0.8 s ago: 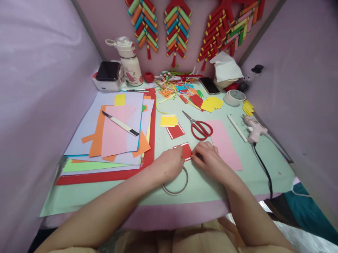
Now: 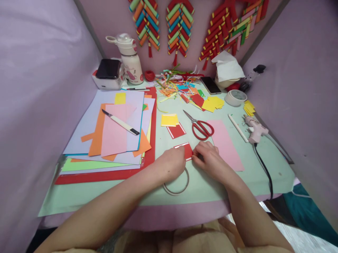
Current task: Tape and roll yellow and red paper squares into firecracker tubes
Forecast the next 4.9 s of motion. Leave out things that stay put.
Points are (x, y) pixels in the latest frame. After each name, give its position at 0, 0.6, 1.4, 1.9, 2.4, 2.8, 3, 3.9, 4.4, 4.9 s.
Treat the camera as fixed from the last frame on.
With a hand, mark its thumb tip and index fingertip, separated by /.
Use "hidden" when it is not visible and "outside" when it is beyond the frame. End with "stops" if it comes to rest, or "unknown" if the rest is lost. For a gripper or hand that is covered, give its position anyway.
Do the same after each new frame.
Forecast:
thin tape roll: (176, 180) (175, 179) (173, 179) (170, 179) stops
red-handled scissors: (199, 126) (199, 126) (199, 126) (199, 126) (199, 126) (199, 126) (198, 126) (209, 178) (213, 182) (210, 180)
left hand: (183, 158)/(183, 159) (183, 157)/(182, 159) (179, 158)/(178, 159) (177, 159)/(176, 160) (177, 159)/(176, 161) stops
right hand: (196, 155)/(196, 159) (198, 154)/(199, 156) (196, 172)/(187, 162) (196, 173)/(184, 161) (196, 171)/(184, 161) (209, 132)/(206, 127) (204, 131)/(204, 131) (215, 185)/(212, 174) (215, 192)/(214, 180) (212, 186)/(210, 176)

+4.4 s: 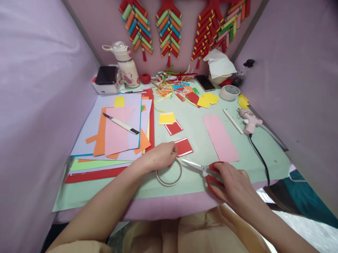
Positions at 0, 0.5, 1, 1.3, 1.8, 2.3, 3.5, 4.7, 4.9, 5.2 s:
thin tape roll: (169, 171) (169, 171) (169, 171) (169, 171) (168, 171) (166, 166) (164, 146) (169, 155) (170, 157) (172, 158)
red-handled scissors: (209, 172) (206, 170) (203, 169) (203, 169) (222, 153) (205, 129) (209, 130) stops
red paper square with taped edges: (184, 147) (184, 147) (184, 146) (184, 146) (183, 148) (183, 148) (190, 176) (183, 145) stops
left hand: (174, 155)/(175, 157) (174, 155)/(175, 157) (176, 154)/(176, 155) (175, 154)/(176, 155) (175, 155)/(176, 157) (179, 152)/(178, 156) (167, 131)/(168, 133) (178, 142)/(179, 144) (180, 144)/(180, 144) (182, 144)/(180, 144)
right hand: (212, 181)/(211, 171) (209, 176)/(207, 167) (207, 174)/(204, 166) (206, 173)/(204, 166) (222, 159)/(222, 151) (207, 135)/(204, 129) (203, 174)/(196, 173) (185, 142)/(183, 148) (184, 142)/(184, 150) (181, 143)/(184, 148)

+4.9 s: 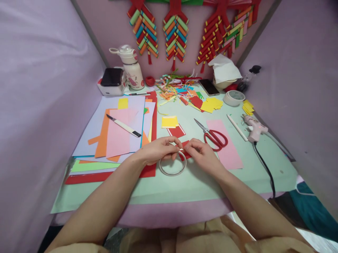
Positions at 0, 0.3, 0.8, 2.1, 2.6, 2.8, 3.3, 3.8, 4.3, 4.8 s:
left hand: (183, 149)/(183, 149) (185, 150)/(183, 149) (181, 140)/(177, 145) (176, 142)/(175, 144) (176, 142)/(175, 144) (175, 142)/(175, 144) (175, 143)/(175, 145) (175, 143)/(175, 145) (171, 142)/(172, 145) (172, 143)/(173, 144)
right hand: (187, 148)/(187, 156) (184, 148)/(186, 154) (192, 139)/(192, 143) (190, 140)/(192, 145) (190, 140)/(191, 145) (190, 141)/(193, 145) (193, 142)/(188, 142) (190, 148)/(185, 146) (191, 151)/(182, 146) (189, 151)/(180, 145)

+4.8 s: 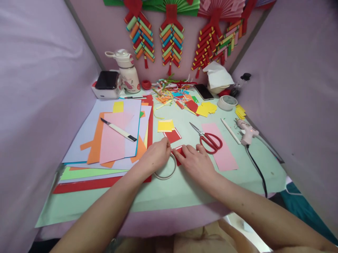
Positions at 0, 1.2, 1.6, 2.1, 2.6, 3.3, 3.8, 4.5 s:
thin tape roll: (165, 165) (164, 165) (165, 165) (165, 165) (162, 162) (160, 146) (133, 127) (123, 130)
red-handled scissors: (207, 139) (203, 155) (202, 161) (196, 160) (200, 159) (190, 124) stops
red paper square with taped edges: (179, 156) (183, 154) (183, 153) (182, 153) (181, 155) (181, 155) (182, 154) (175, 144)
left hand: (169, 147)/(169, 149) (169, 150)/(169, 150) (170, 149)/(169, 150) (170, 150)/(168, 150) (167, 146)/(166, 148) (165, 133)/(159, 131) (145, 124)/(135, 114) (147, 122)/(143, 111)
right hand: (185, 156)/(176, 150) (205, 161)/(205, 153) (202, 164)/(200, 158) (197, 164)/(194, 157) (202, 163)/(198, 156) (191, 125)/(194, 124) (183, 154)/(180, 149) (178, 138)/(178, 141)

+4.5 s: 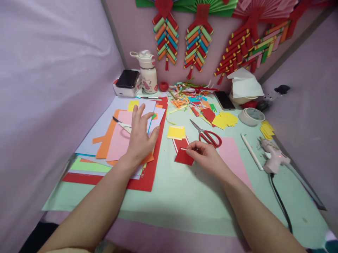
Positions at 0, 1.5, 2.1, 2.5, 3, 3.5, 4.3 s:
thin tape roll: (133, 132) (155, 148) (155, 149) (161, 155) (167, 162) stops
red paper square with taped edges: (184, 157) (184, 155) (185, 154) (184, 150) (181, 145) (185, 157) (185, 155)
left hand: (158, 127)/(156, 115) (177, 148)/(179, 152) (183, 151)/(182, 147) (171, 141)/(176, 141) (180, 144)/(182, 150) (181, 147)/(181, 153) (180, 145)/(179, 151)
right hand: (189, 151)/(188, 153) (194, 153)/(187, 151) (190, 150)/(189, 153) (197, 145)/(188, 142) (192, 152)/(190, 139) (191, 147)/(189, 151) (192, 146)/(188, 148)

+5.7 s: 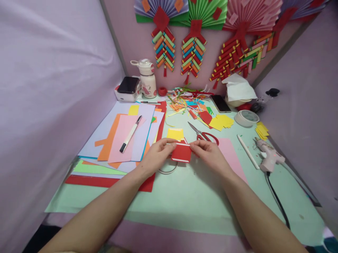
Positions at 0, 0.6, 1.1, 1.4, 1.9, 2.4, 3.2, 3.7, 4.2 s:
red paper square with taped edges: (181, 153) (183, 166) (183, 172) (182, 171) (182, 172) (183, 172) (184, 175) (186, 179) (195, 199)
left hand: (177, 145)/(178, 142) (180, 155)/(179, 160) (181, 158)/(180, 163) (182, 158)/(181, 162) (182, 157)/(181, 162) (183, 157)/(180, 163) (181, 161)/(177, 167) unknown
right hand: (190, 145)/(189, 149) (189, 151)/(185, 148) (184, 157)/(180, 159) (183, 157)/(180, 159) (184, 158)/(181, 159) (184, 158)/(181, 159) (182, 161)/(183, 161) (185, 165)/(186, 166) (194, 182)/(198, 181)

